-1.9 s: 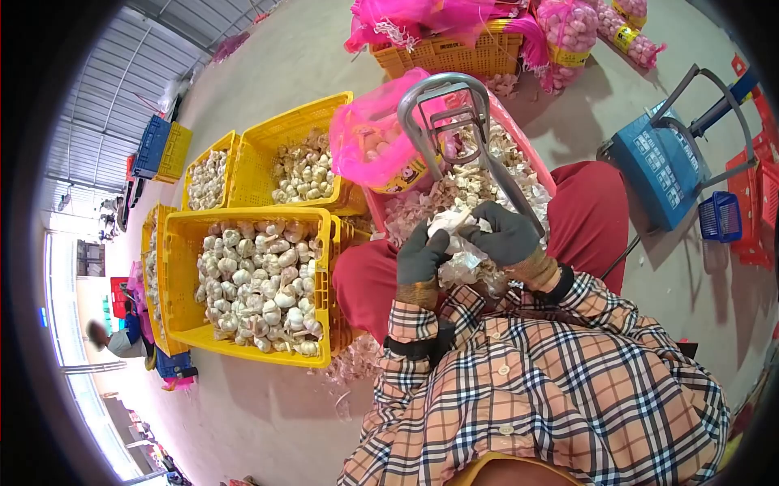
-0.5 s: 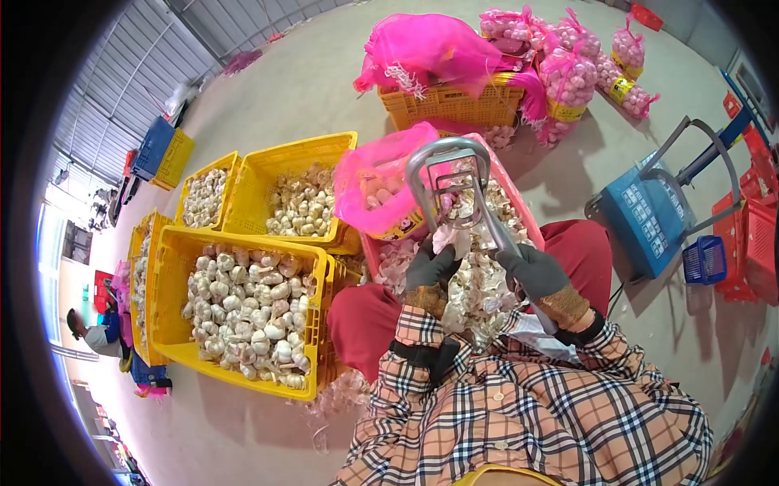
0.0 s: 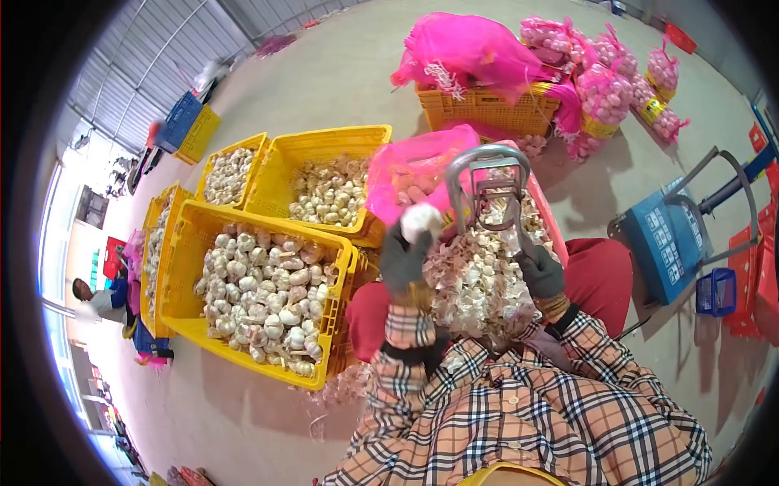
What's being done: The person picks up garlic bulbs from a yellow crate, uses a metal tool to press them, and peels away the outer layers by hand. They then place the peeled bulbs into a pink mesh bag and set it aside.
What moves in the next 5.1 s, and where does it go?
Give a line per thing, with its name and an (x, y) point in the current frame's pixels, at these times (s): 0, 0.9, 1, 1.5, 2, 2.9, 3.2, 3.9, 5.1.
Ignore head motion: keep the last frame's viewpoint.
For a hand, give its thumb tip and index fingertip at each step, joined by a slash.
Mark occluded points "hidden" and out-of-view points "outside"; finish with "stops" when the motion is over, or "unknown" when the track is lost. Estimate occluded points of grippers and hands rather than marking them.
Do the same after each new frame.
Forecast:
metal lever garlic cutter: (494, 197) (507, 191) (506, 192) (498, 194) (502, 198) (507, 192) (513, 190) (502, 195) (494, 204)
white garlic bulb with stem: hidden hidden hidden (275, 328) (422, 274) (282, 206) hidden hidden hidden
pinkish garlic bulb: hidden hidden hidden hidden hidden hidden hidden (348, 291) (483, 266)
left hand: (427, 228)/(414, 214) (286, 272)/(278, 278) (275, 314)/(270, 315) (283, 337)/(271, 318) (427, 299)/(405, 251) (292, 215)/(282, 206) (261, 308)/(261, 298) (364, 304)/(344, 274) (492, 276)/(478, 252)
right hand: (517, 258)/(523, 256) (534, 259)/(529, 242) (533, 258)/(527, 243) (527, 254)/(523, 244) (530, 268)/(525, 268) (536, 261)/(526, 263) (541, 257)/(531, 254) (534, 259)/(524, 259) (539, 278)/(525, 296)

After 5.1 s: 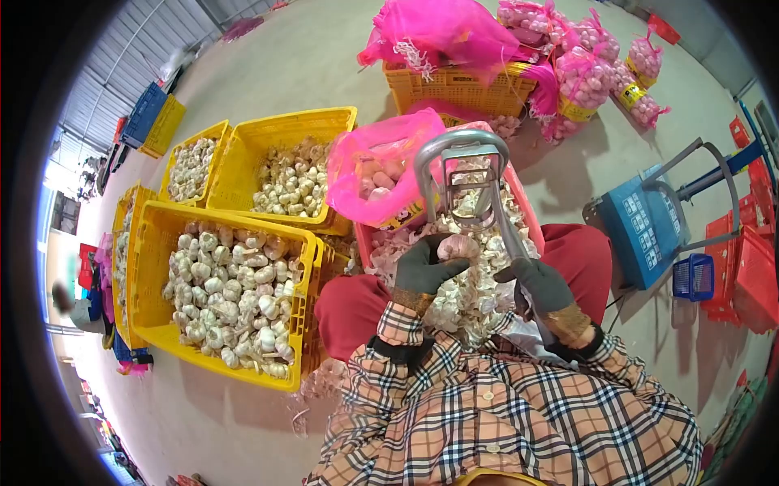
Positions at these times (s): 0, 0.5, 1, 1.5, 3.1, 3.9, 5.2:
pinkish garlic bulb: (458, 250) (455, 251) (459, 239) (470, 244) (402, 337) (423, 307) hidden
left hand: (467, 260)/(452, 237) (457, 257)/(445, 235) (471, 252)/(455, 217) (471, 258)/(458, 225) (421, 308)/(403, 292) (385, 290)/(403, 287) (290, 224)/(268, 211)
right hand: (516, 261)/(502, 279) (504, 249)/(498, 253) (521, 269)/(505, 282) (524, 268)/(512, 287) (283, 393)/(265, 395) (448, 320)/(444, 301) (562, 242)/(553, 219)

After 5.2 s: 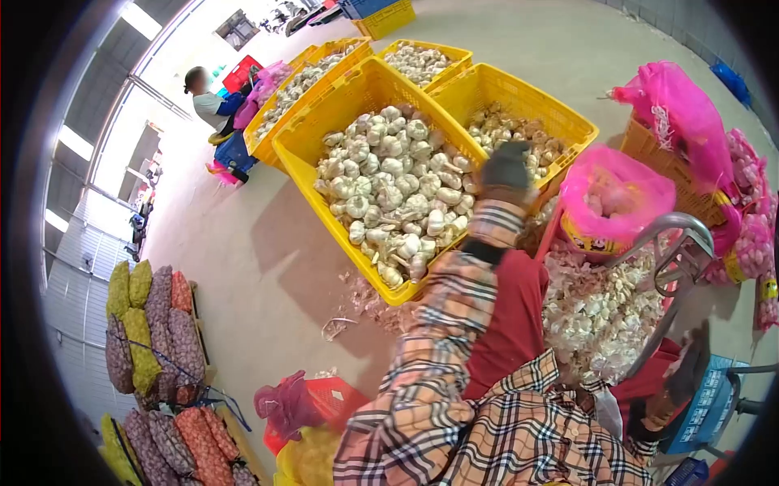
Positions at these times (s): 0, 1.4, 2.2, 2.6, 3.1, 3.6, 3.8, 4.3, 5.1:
white garlic bulb: hidden hidden hidden hidden (489, 229) (635, 301) (644, 305) stops
left hand: (541, 175)/(529, 150) (452, 182)/(437, 170) (406, 158)/(404, 153) (435, 186)/(437, 173) (474, 228)/(493, 211) (639, 311)/(636, 283) (646, 318)/(645, 289) stops
right hand: (695, 352)/(701, 331) (669, 343)/(674, 327) (663, 341)/(671, 327) (657, 342)/(668, 330) (651, 336)/(665, 320) (659, 351)/(660, 341) (656, 353)/(663, 340) (660, 357)/(662, 348) (652, 356)/(659, 349)

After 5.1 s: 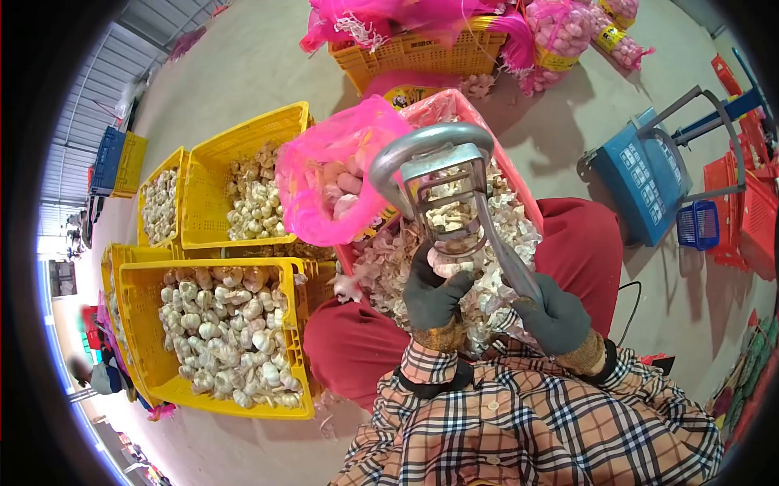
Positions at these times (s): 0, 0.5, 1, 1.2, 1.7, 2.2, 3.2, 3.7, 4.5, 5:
white garlic bulb: (454, 259) (451, 243) (476, 327) (467, 330) (425, 330) (452, 337) (470, 313) (306, 194) hidden hidden
white garlic bulb: hidden hidden hidden hidden hidden hidden hidden hidden (250, 338) (425, 257)
left hand: (465, 270)/(441, 237) (453, 254)/(445, 233) (495, 350)/(464, 300) (493, 350)/(456, 304) (394, 313)/(419, 306) (406, 300)/(412, 281) (441, 316)/(450, 301) (308, 203)/(290, 186) (259, 348)/(231, 331) (423, 266)/(412, 247)
right hand: (514, 306)/(521, 277) (501, 277)/(505, 252) (480, 351)/(469, 325) (479, 338)/(473, 312) (466, 368)/(460, 339) (438, 343)/(433, 331) (470, 351)/(464, 289) (469, 307)/(457, 290) (518, 288)/(524, 253) (505, 281)/(497, 264)

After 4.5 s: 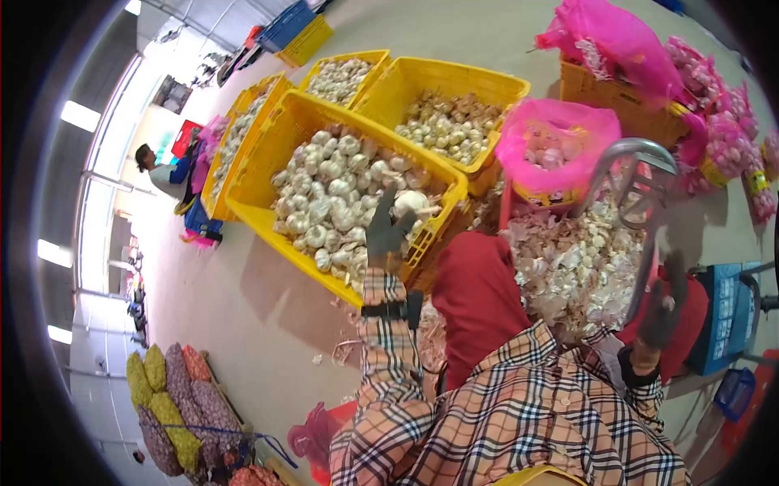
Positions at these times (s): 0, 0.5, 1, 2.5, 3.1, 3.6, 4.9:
white garlic bulb: (414, 204) (593, 237) (613, 235) (590, 294) (587, 281) (610, 252) (569, 196)
left hand: (417, 216)/(399, 188) (591, 241)/(585, 226) (610, 234)/(610, 224) (586, 284)/(587, 275) (587, 297)/(589, 256) (613, 262)/(612, 237) (581, 204)/(570, 189)
right hand: (657, 281)/(670, 260) (652, 270)/(645, 263) (639, 269)/(639, 266) (608, 280)/(603, 273) (619, 289)/(628, 276) (637, 288)/(635, 291) (630, 272)/(637, 262)

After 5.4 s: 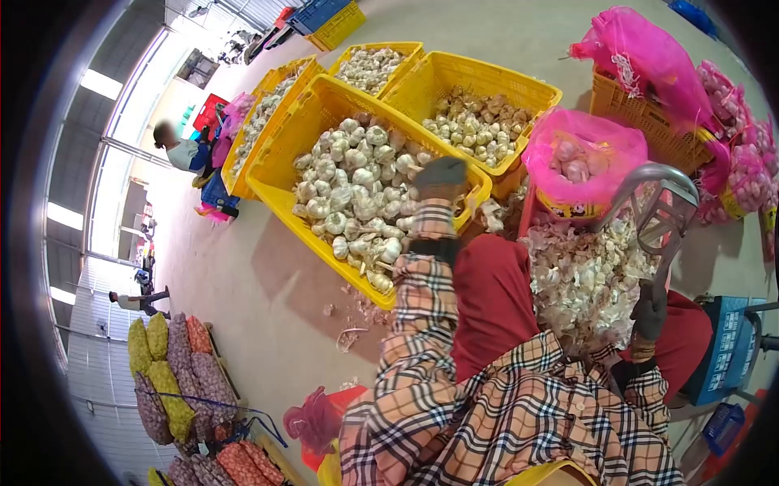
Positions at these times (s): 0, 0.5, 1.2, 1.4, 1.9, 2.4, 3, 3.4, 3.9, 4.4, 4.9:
pinkish garlic bulb: hidden hidden (589, 258) (615, 259) (625, 248) (621, 243) (629, 258) (636, 263) (640, 263) (641, 262) (629, 286)
left hand: (466, 165)/(462, 161) (423, 193)/(413, 194) (582, 273)/(585, 241) (613, 279)/(615, 258) (623, 255)/(622, 254) (620, 253)/(624, 240) (633, 272)/(631, 235) (643, 276)/(639, 241) (646, 279)/(643, 244) (643, 273)/(641, 245) (634, 309)/(636, 261)
right hand: (646, 289)/(648, 279) (647, 285)/(648, 281) (650, 296)/(643, 296) (662, 306)/(650, 311) (658, 306)/(646, 314) (649, 297)/(641, 303) (654, 303)/(643, 312) (656, 306)/(644, 318) (661, 308)/(648, 325) (648, 308)/(642, 319) (652, 307)/(658, 307)

